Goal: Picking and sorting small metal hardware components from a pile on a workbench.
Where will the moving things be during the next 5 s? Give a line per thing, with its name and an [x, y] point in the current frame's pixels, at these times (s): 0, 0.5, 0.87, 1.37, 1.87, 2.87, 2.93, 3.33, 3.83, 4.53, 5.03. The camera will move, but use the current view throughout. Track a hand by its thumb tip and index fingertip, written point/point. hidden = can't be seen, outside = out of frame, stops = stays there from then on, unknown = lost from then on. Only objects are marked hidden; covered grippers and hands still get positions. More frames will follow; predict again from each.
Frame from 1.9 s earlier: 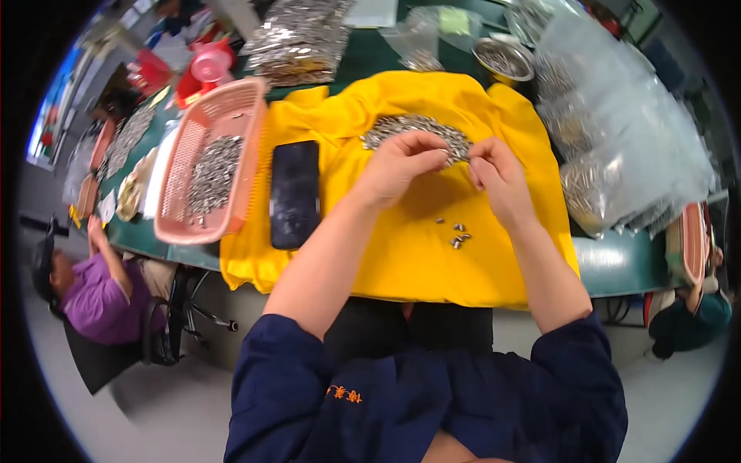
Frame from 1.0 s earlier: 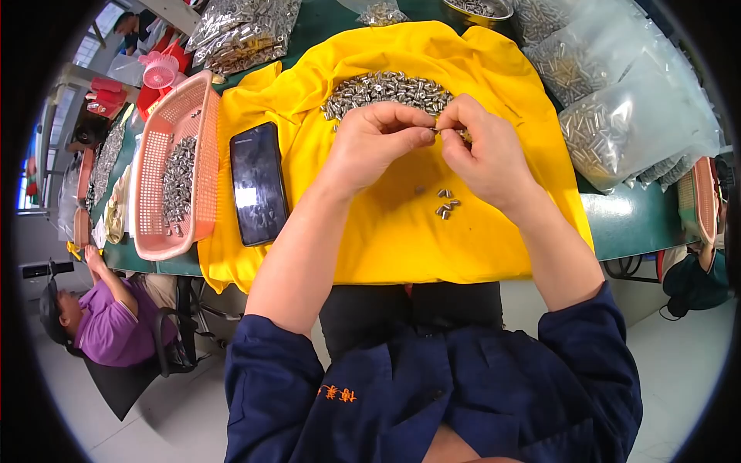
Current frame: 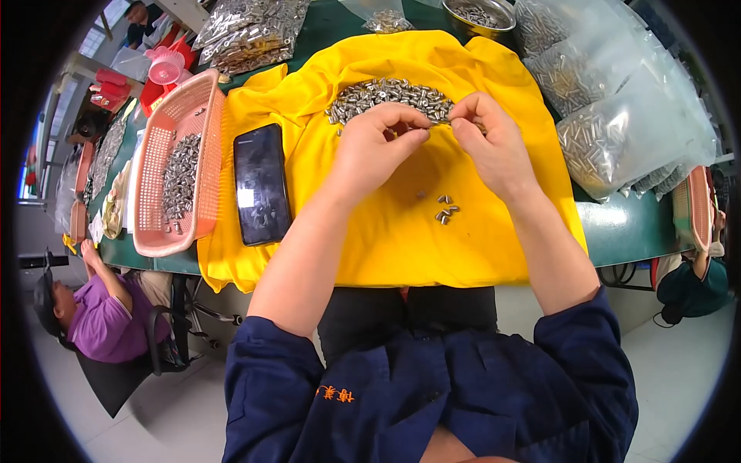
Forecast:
thin metal pin: [445, 123] [442, 124] [440, 132] [440, 135] [453, 121] [440, 133] [440, 129] [455, 116] [444, 121] [427, 150] [425, 169]
small silver metal cap: [428, 127] [431, 127] [436, 132] [436, 136] [422, 124] [435, 134] [429, 133] [429, 224] stops
left hand: [418, 135]/[423, 126] [417, 127]/[425, 117] [422, 129]/[430, 119] [429, 135]/[434, 126] [412, 124]/[416, 116] [425, 134]/[427, 128] [420, 136]/[423, 130] [422, 167]/[433, 162] [406, 138]/[415, 129] [401, 142]/[407, 134] [410, 128]/[417, 118]
right hand: [455, 122]/[454, 119] [453, 126]/[451, 123] [448, 134]/[447, 129] [450, 135]/[451, 132] [460, 122]/[457, 119] [448, 132]/[447, 128] [449, 131]/[449, 126] [461, 118]/[459, 116] [452, 124]/[450, 122] [440, 147]/[438, 144] [438, 168]/[434, 164]

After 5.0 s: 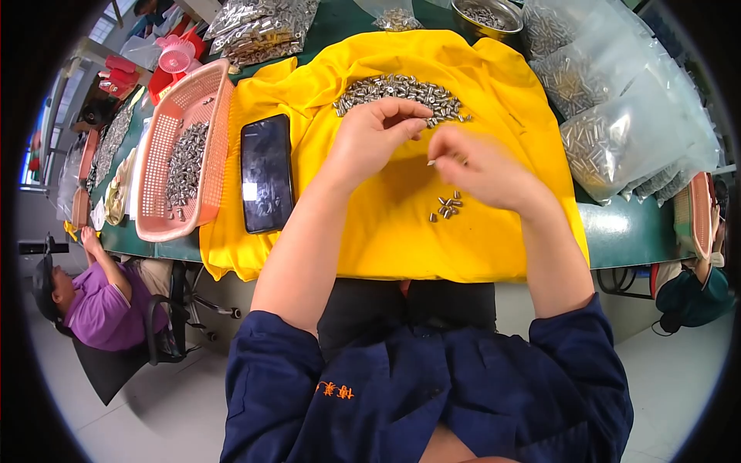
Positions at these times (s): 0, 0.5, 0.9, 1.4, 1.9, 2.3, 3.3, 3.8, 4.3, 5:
thin metal pin: [431, 162] [449, 134] [448, 134] [450, 127] [450, 120] [449, 126] [455, 118] [453, 127] [442, 133] [464, 110]
small silver metal cap: [431, 122] [442, 132] [441, 134] [447, 127] [433, 121] [442, 122] [437, 121] [446, 128] [438, 131] [438, 178]
left hand: [417, 121]/[425, 113] [433, 132]/[439, 123] [435, 136]/[440, 126] [438, 132]/[440, 123] [423, 124]/[430, 116] [431, 120]/[436, 114] [427, 123]/[433, 114] [434, 127]/[441, 116] [429, 125]/[437, 118] [421, 122]/[425, 122]
right hand: [443, 162]/[439, 158] [458, 135]/[456, 132] [459, 137]/[459, 131] [457, 129]/[458, 130] [462, 123]/[462, 118] [459, 126]/[457, 123] [465, 120]/[465, 117] [462, 129]/[463, 125] [449, 135]/[457, 131] [474, 113]/[476, 108]

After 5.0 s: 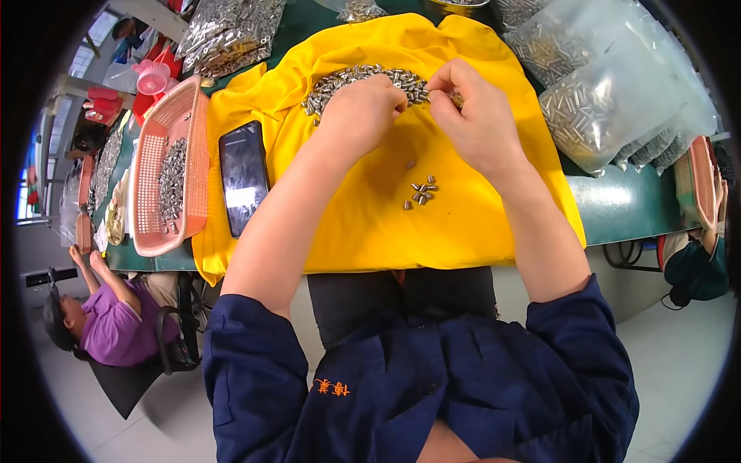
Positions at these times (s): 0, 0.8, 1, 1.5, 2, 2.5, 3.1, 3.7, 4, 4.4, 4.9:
thin metal pin: [426, 93] [414, 117] [415, 119] [425, 104] [416, 109] [416, 113] [414, 106] [429, 93] [426, 94] [421, 98] [418, 102]
small silver metal cap: hidden [408, 118] [409, 120] [390, 113] [396, 106] [405, 115] [401, 110] [413, 183] stops
left hand: [391, 110]/[396, 109] [399, 120]/[403, 109] [400, 123]/[406, 112] [383, 115]/[390, 105] [389, 110]/[395, 101] [396, 112]/[401, 104] [393, 109]/[398, 103] [373, 118]/[378, 111] [375, 121]/[377, 116] [378, 122]/[382, 117] [400, 112]/[403, 102]
right hand: [437, 94]/[439, 89] [425, 113]/[423, 110] [425, 117]/[423, 114] [432, 103]/[432, 99] [428, 111]/[427, 106] [425, 112]/[423, 109] [422, 106]/[417, 106] [437, 95]/[433, 92] [433, 96]/[429, 91] [431, 101]/[427, 97] [430, 104]/[425, 100]

